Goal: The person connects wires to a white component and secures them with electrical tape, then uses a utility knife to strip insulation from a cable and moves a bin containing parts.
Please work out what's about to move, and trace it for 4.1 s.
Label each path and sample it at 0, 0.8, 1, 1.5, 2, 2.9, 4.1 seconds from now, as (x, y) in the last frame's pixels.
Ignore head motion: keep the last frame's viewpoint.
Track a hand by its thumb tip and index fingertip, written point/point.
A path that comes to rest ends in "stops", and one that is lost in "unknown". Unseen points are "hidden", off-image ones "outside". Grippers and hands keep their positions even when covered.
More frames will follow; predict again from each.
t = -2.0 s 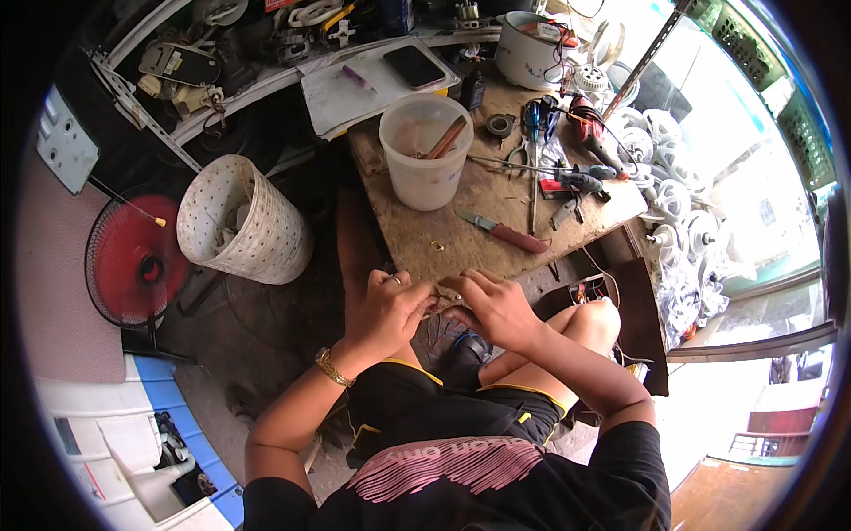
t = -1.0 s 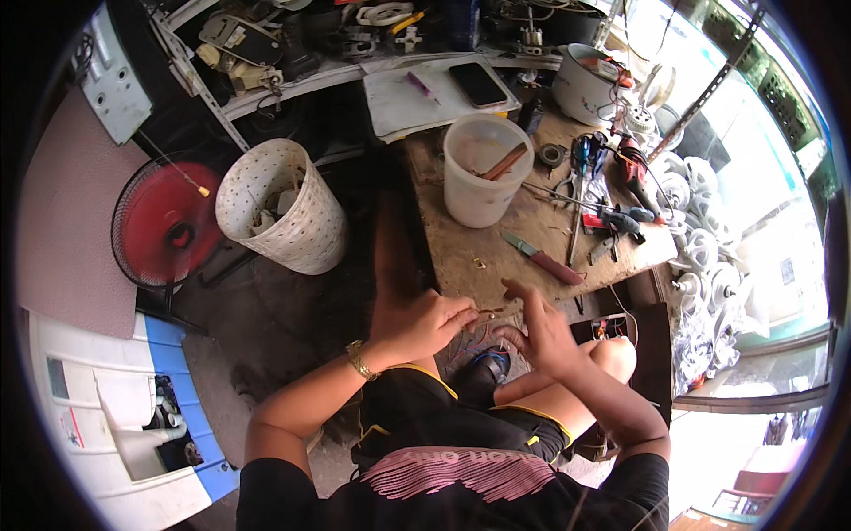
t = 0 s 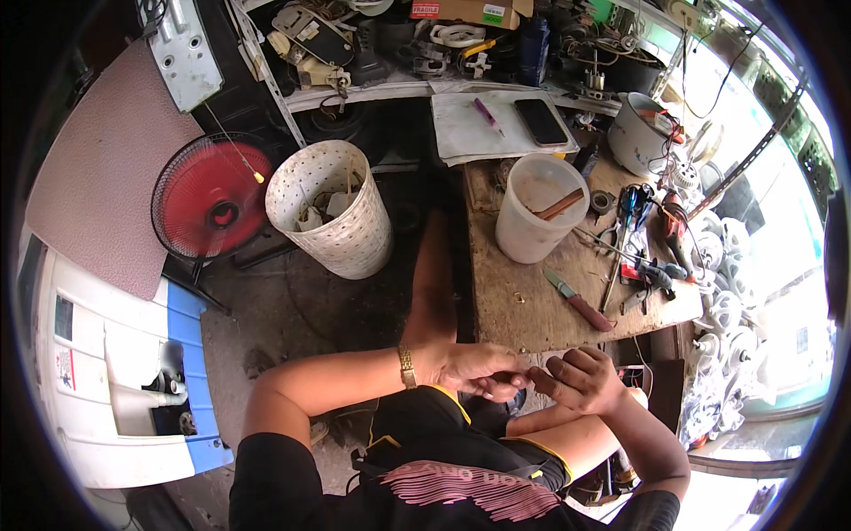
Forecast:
white perforated plastic bin: (330, 208) (330, 208) (330, 208) (330, 208) (369, 251) (388, 274) (378, 279)
short thin wire piece: (528, 373) (545, 372) (554, 368) (563, 214) hidden hidden hidden
cream cable sleeve: hidden hidden hidden hidden (378, 252) (408, 244) (392, 273)
left hand: (533, 369)/(510, 386) (539, 366)/(514, 388) (542, 374)/(527, 374) (400, 215)/(393, 184) (391, 310)/(399, 303) (417, 255)/(416, 246) (405, 309)/(392, 290)
right hand: (536, 413)/(543, 374) (549, 403)/(565, 358) (560, 375)/(562, 372) (571, 228)/(574, 224) (430, 295)/(443, 262) (451, 282)/(454, 271) (447, 283)/(452, 270)

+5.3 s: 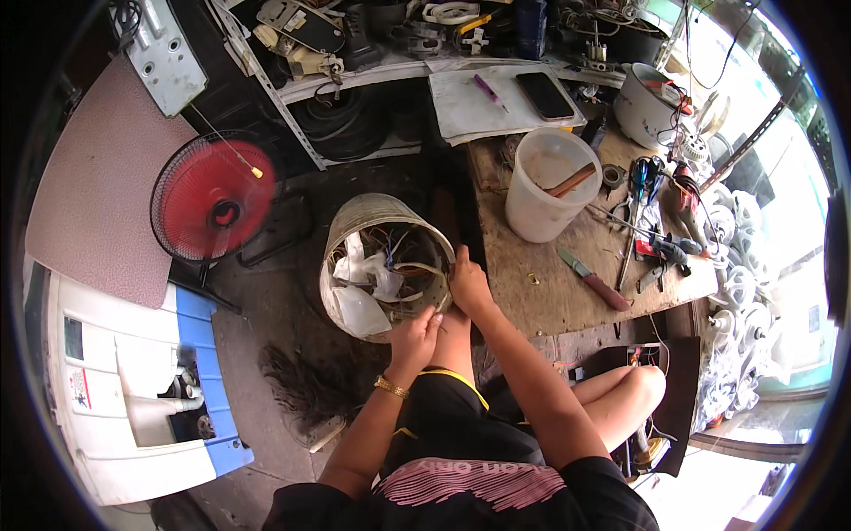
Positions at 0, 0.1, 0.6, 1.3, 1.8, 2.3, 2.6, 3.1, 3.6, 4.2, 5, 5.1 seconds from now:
white perforated plastic bin: (386, 267) (386, 267) (385, 270) (383, 270) (373, 233) (340, 209) stops
cream cable sleeve: (437, 281) (439, 282) (443, 273) (460, 276) (510, 269) (517, 294) (510, 333) (552, 438) (554, 388) (597, 403) (561, 364) (557, 359)
blue wire: hidden hidden hidden hidden hidden hidden hidden hidden hidden (583, 410) (668, 347) (683, 332)
yellow wire: hidden hidden hidden hidden hidden hidden hidden hidden hidden (491, 417) (550, 322) (566, 304)
left hand: (436, 313)/(429, 314) (439, 316)/(432, 316) (454, 330)/(448, 321) (407, 275)/(399, 256) (370, 184)/(369, 176) (369, 201)/(370, 200) (452, 310)/(456, 286) (436, 436)/(409, 422) (521, 397)/(516, 381) (435, 422)/(398, 431) (502, 353)/(488, 360) (501, 332)/(491, 341)
right hand: (453, 267)/(461, 253) (453, 268)/(460, 255) (454, 278)/(454, 258) (467, 273)/(461, 259) (515, 283)/(507, 268) (524, 298)/(507, 300) (520, 341)/(524, 340) (611, 419)/(617, 410) (599, 394)/(603, 391) (650, 397)/(660, 397) (610, 297)/(584, 281) (616, 267)/(597, 260)

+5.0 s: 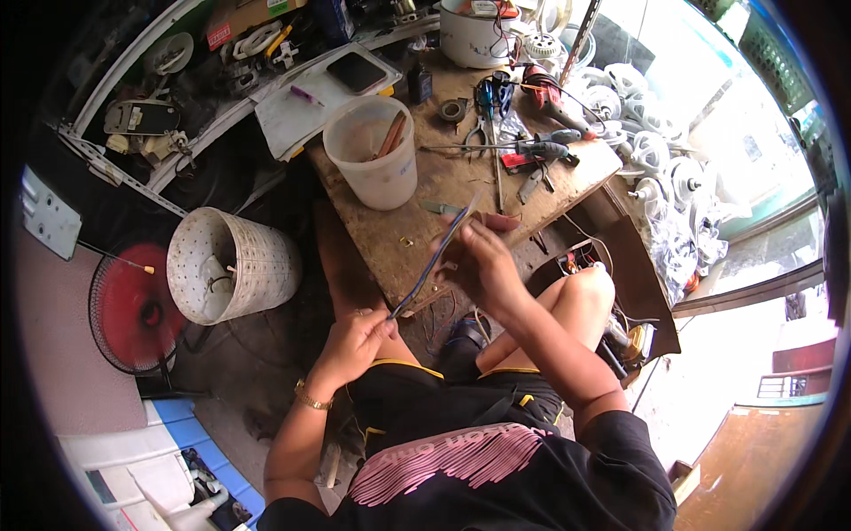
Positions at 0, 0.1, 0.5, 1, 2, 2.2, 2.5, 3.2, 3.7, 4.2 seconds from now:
red-handled knife: (481, 218) (481, 218) (481, 218) (496, 194) (526, 142) (489, 197) (464, 283) (500, 291) (508, 284) (514, 255)
blue wire: (435, 259) (450, 235) (445, 235) (460, 220) stops
yellow wire: (423, 276) (436, 251) (415, 216) (425, 211) (447, 111) (432, 125) (445, 249) (441, 301) stops
left hand: (394, 325)/(390, 335) (389, 305)/(388, 317) (382, 258)/(376, 240) (419, 226)/(420, 216) (418, 139)/(422, 137) (395, 157)/(402, 164) (405, 281)/(412, 288) (403, 320)/(410, 324) (423, 324)/(432, 330) (424, 329)/(426, 334)
right hand: (469, 225)/(440, 223) (468, 193)/(449, 196) (465, 211)/(466, 199) (514, 192)/(516, 190) (496, 155)/(500, 154) (469, 207)/(469, 206) (451, 295)/(445, 292) (478, 298)/(481, 280) (473, 283)/(475, 265) (487, 258)/(488, 246)

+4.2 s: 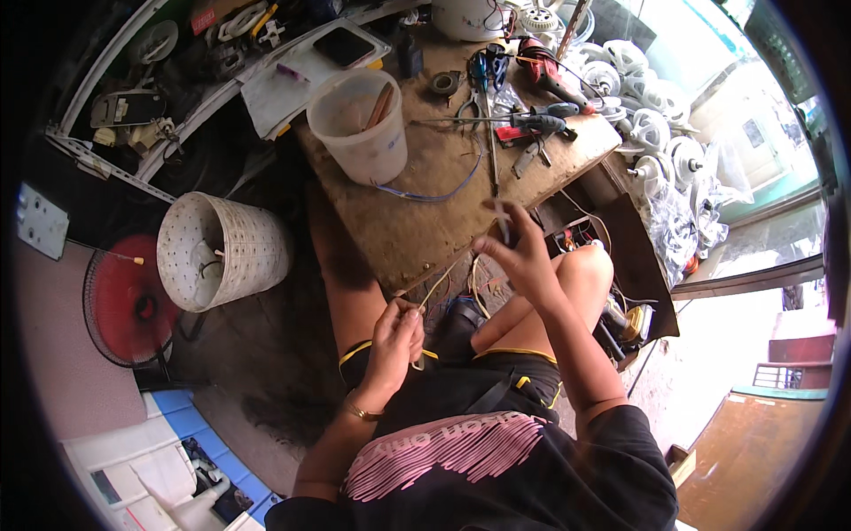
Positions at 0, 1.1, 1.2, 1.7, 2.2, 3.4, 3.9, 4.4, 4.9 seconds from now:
red-handled knife: (507, 232) (435, 326) (434, 327) (436, 330) (434, 340) (440, 340) (439, 339) (439, 344) (459, 310)
yellow wire: (436, 283) (450, 296) (450, 297) (449, 303) (454, 314) (452, 319) (451, 318) (450, 321) (438, 332)
left hand: (415, 310)/(417, 315) (421, 328)/(428, 328) (422, 331)/(429, 331) (423, 342)/(422, 349) (420, 345)/(430, 346) (427, 357)/(427, 364) (425, 363)/(425, 367) (424, 360)/(427, 372) (421, 363)/(419, 376)
right hand: (479, 235)/(481, 223) (430, 329)/(425, 312) (431, 330)/(427, 314) (432, 334)/(431, 327) (430, 343)/(428, 334) (438, 343)/(433, 334) (440, 337)/(438, 335) (438, 345)/(435, 337) (458, 316)/(460, 303)

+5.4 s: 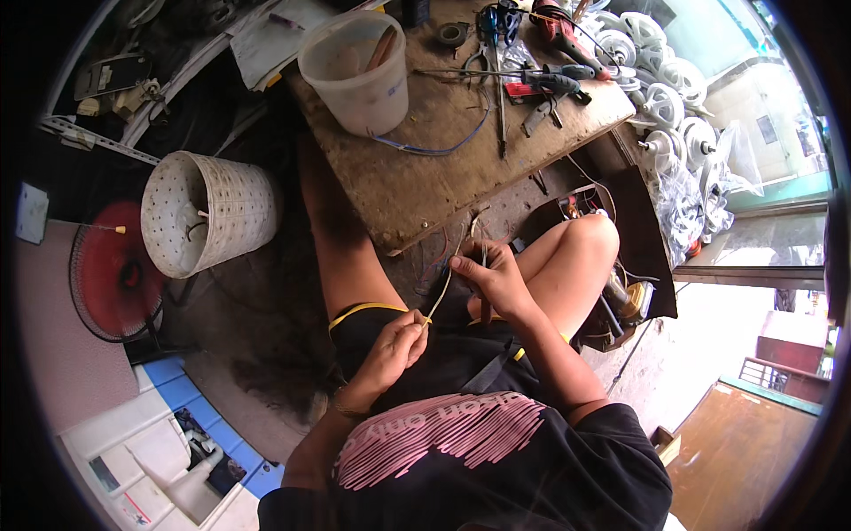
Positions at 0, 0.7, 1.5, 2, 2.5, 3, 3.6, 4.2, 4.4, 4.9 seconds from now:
red-handled knife: (484, 275) (441, 297) (435, 312) (447, 298) (434, 314) (455, 296) (435, 315) (462, 283) (446, 304) (437, 317)
yellow wire: (444, 288) (445, 266) (448, 277) (450, 283) (450, 280) (455, 292) (452, 285) (451, 304) (450, 281) (450, 283)
left hand: (420, 321)/(424, 336) (418, 305)/(426, 319) (425, 313)/(437, 328) (427, 323)/(428, 337) (426, 320)/(438, 323) (429, 333)/(438, 336) (430, 324)/(440, 317) (429, 339)/(428, 349) (423, 326)/(431, 336) (427, 324)/(433, 338)
right hand: (451, 262)/(454, 261) (438, 299)/(432, 288) (436, 313)/(430, 309) (447, 298)/(442, 296) (435, 317)/(432, 310) (456, 298)/(453, 292) (436, 318)/(437, 312) (460, 286)/(458, 283) (449, 305)/(445, 298) (437, 321)/(435, 315)

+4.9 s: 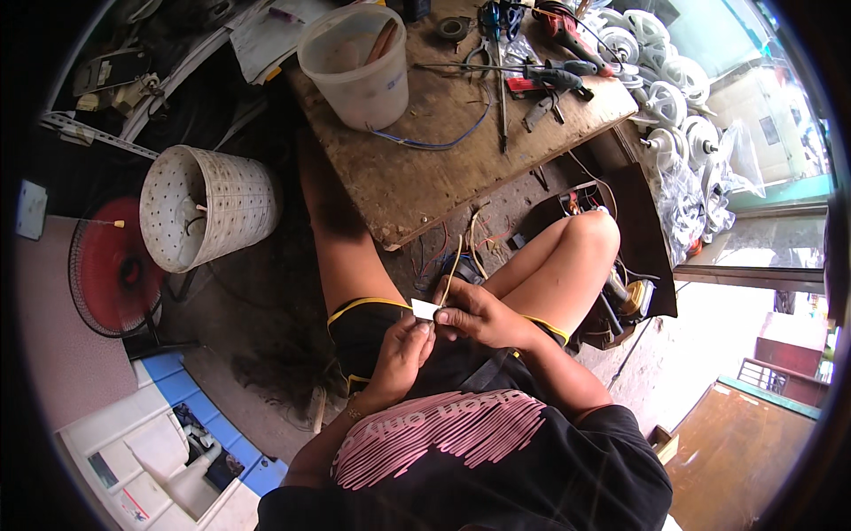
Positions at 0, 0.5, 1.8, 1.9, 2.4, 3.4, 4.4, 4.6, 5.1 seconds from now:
red-handled knife: (436, 313) (436, 315) (436, 307) (437, 305) (441, 296) (437, 299) (449, 304) (434, 317) (434, 317)
left hand: (426, 320)/(433, 335) (427, 324)/(433, 337) (422, 326)/(423, 340) (423, 329)/(423, 344) (422, 336)/(419, 350) (430, 308)/(434, 311) (426, 318)/(430, 324) stops
right hand: (436, 317)/(434, 311) (436, 316)/(437, 312) (438, 310)/(436, 297) (439, 309)/(438, 299) (441, 301)/(441, 293) (438, 304)/(434, 293) (451, 303)/(446, 284) (436, 319)/(431, 298) (435, 316)/(434, 305)

